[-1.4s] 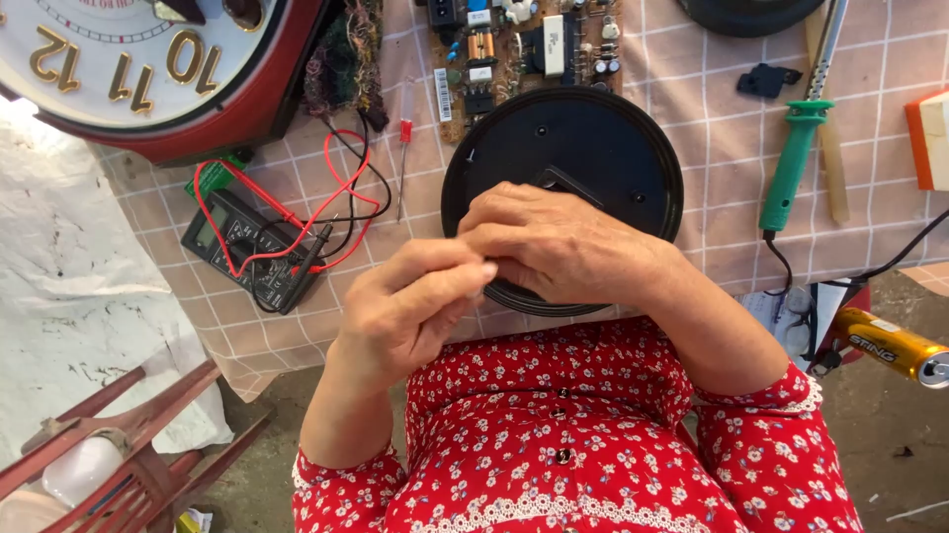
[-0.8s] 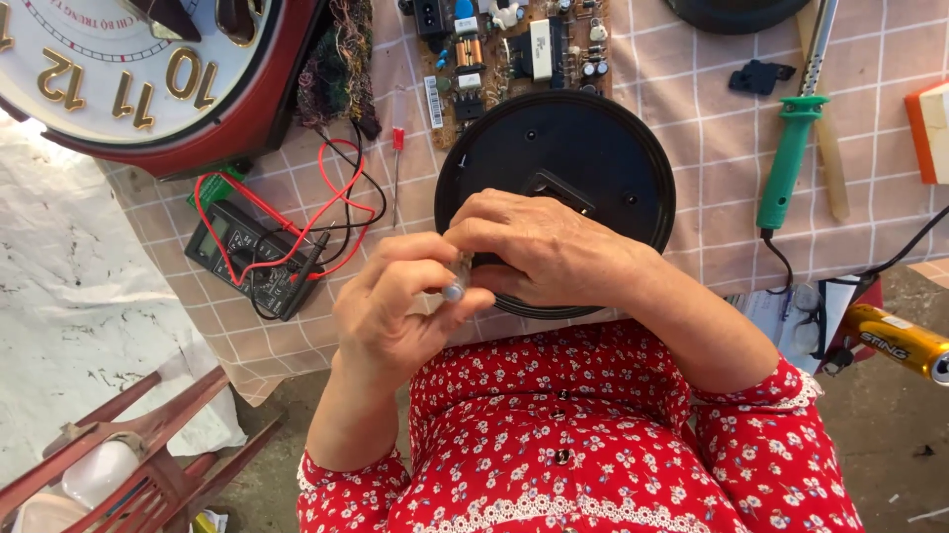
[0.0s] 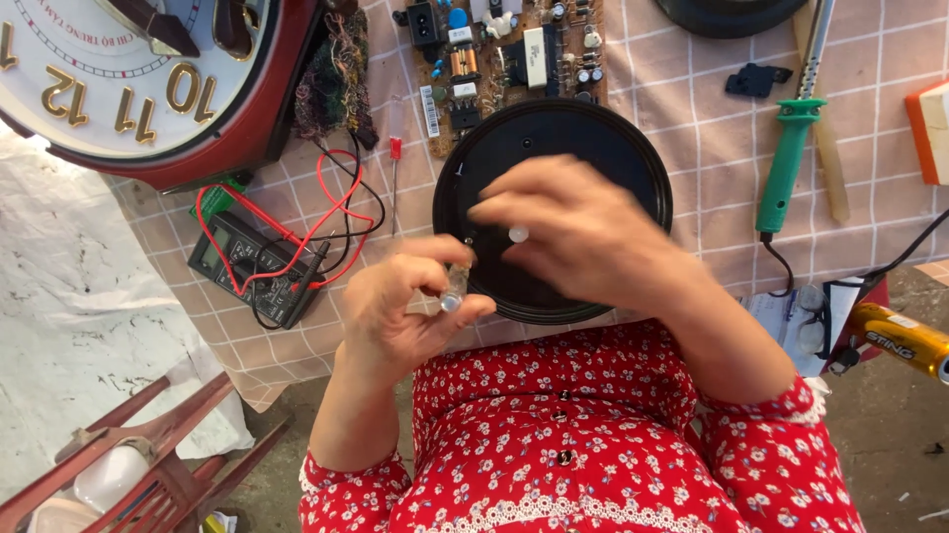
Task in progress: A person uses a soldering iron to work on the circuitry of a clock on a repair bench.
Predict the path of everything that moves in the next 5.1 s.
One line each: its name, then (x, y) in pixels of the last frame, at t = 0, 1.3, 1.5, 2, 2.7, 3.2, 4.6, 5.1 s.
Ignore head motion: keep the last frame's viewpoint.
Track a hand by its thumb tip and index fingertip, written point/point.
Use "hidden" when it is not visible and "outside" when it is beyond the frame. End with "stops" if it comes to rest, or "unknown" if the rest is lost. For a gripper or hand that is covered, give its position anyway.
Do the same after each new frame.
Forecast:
round black clock housing: (553, 210) (562, 214) (559, 216) (552, 223) (649, 198) (612, 203) (585, 214) (644, 174)
clear and yellow screwdriver: (455, 286) (457, 259) (448, 249) (448, 252) (424, 212) (529, 119) (548, 179) outside
left hand: (488, 309)/(445, 290) (477, 249)/(468, 246) (475, 238)/(470, 233) (463, 242)/(458, 229) (470, 197)/(465, 168) (556, 53)/(561, 11) (569, 158)/(567, 97) (455, 230)/(450, 199)
right hand: (508, 249)/(481, 214) (662, 175)/(659, 148) (663, 187)/(656, 162) (645, 219)/(675, 151) (764, 206)/(791, 150) (709, 190)/(736, 134) (685, 178)/(697, 135) (812, 136)/(818, 82)

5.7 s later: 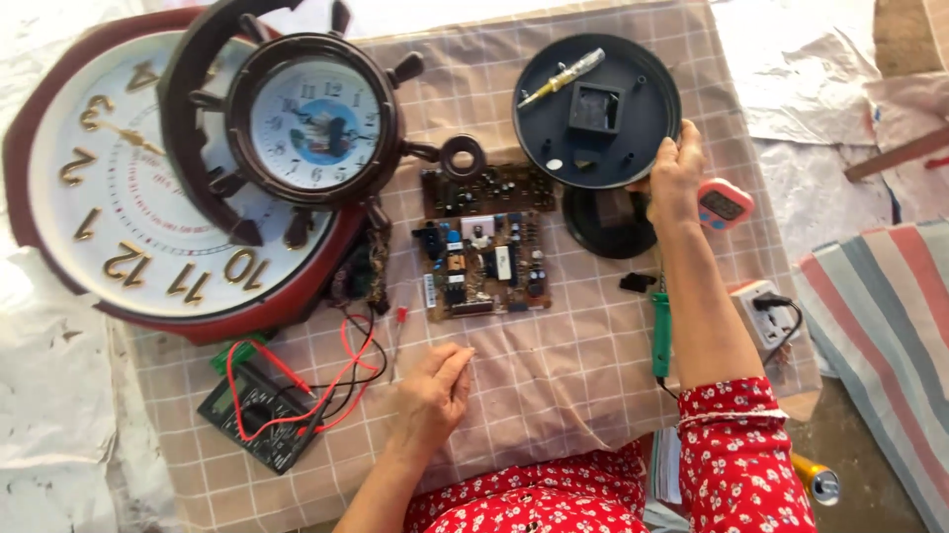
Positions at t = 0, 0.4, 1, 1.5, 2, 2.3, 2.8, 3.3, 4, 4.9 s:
round black clock housing: (596, 111) (580, 122) stops
green-handled soldering iron: (660, 302) (660, 302) (660, 302) (687, 327) (638, 377) (606, 357) (550, 335) (690, 311) (649, 276) (634, 268)
left hand: (468, 364)/(470, 349) (433, 367)/(435, 351) (414, 326)/(398, 301) (450, 296)/(443, 270) (427, 262)/(433, 228) (481, 294)/(483, 254) (520, 315)/(532, 313) (521, 351)/(507, 318) (478, 339)/(446, 302) (492, 376)/(522, 421)
right hand: (667, 140)/(666, 123) (666, 183)/(661, 149) (685, 310)/(683, 296) (689, 360)/(703, 312) (647, 409)/(639, 362) (618, 387)/(599, 356) (611, 428)/(602, 424) (724, 322)/(707, 318) (676, 276)/(665, 277) (652, 268)/(651, 268)

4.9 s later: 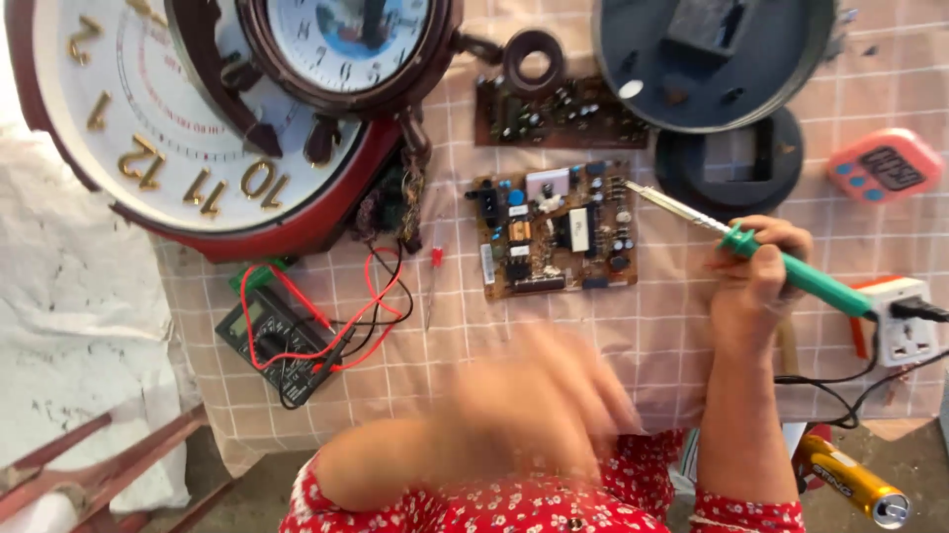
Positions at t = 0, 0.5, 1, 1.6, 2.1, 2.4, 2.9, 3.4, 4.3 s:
green-handled soldering iron: (738, 240) (736, 241) (749, 271) (764, 254) (747, 268) (747, 271) (752, 268) (772, 268) (743, 263)
light brown power circuit board: (558, 230) (558, 223) (561, 270) stops
left hand: (523, 404)/(556, 451) (497, 207)/(494, 174) (507, 253)/(501, 218) (502, 242)/(494, 208) (503, 247)/(491, 217) (511, 253)/(495, 216) (510, 261)/(485, 225) (518, 256)/(483, 224) (503, 256)/(481, 219)
right hand: (765, 245)/(762, 243) (765, 246)/(756, 245) (782, 270)/(768, 270) (792, 258)/(784, 261) (772, 267)/(767, 266) (777, 269)/(764, 268) (766, 275)/(772, 268) (786, 282)/(790, 262) (765, 269)/(762, 262)

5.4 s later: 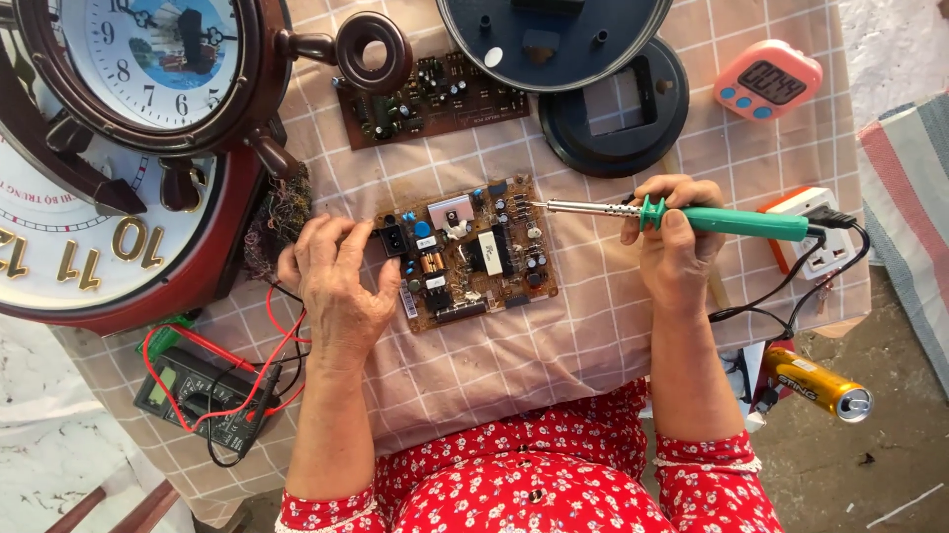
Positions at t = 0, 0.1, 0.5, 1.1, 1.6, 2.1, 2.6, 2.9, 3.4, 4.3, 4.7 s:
left hand: (397, 260)/(371, 226) (389, 261)/(370, 226) (373, 257)/(366, 223) (380, 252)/(368, 226) stops
right hand: (678, 211)/(676, 208) (678, 209)/(676, 207) (666, 207)/(670, 207) (676, 210)/(675, 209) (673, 212)/(673, 209) (673, 214)/(675, 211) (673, 211)/(673, 209) (679, 210)/(679, 209) (685, 210)/(683, 211) (677, 197)/(673, 196) (675, 188)/(671, 188)

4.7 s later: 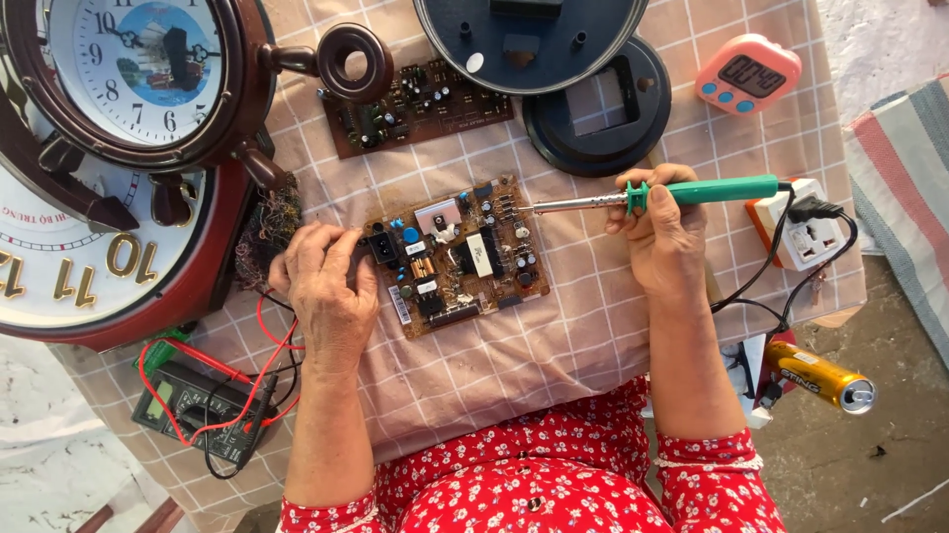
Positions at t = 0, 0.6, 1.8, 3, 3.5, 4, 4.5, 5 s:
green-handled soldering iron: (636, 198) (637, 199) (646, 207) (666, 268) (646, 259) stops
right hand: (659, 185)/(655, 185) (660, 190)/(656, 187) (668, 193)/(667, 192) (691, 266)/(688, 263) (671, 257)/(670, 256) stops

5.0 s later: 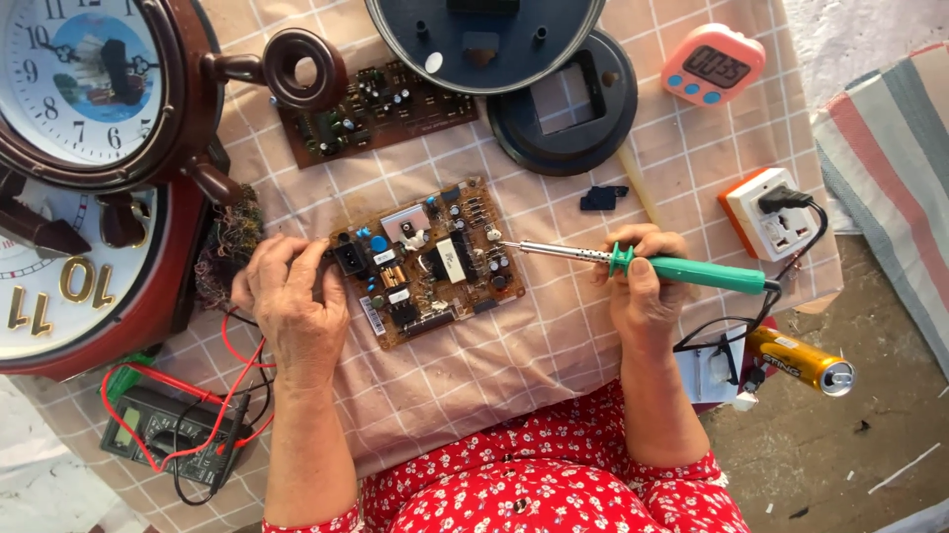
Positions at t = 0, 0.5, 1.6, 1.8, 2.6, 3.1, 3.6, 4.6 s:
green-handled soldering iron: (620, 259) (631, 265) (612, 265) (607, 279) (636, 284) (623, 272) stops
right hand: (643, 259)/(645, 257) (656, 261)/(655, 261) (633, 269)/(633, 265) (626, 288)/(633, 280) (664, 288)/(661, 287) (646, 272)/(646, 271) (640, 282)/(644, 279) (642, 279)/(643, 276)

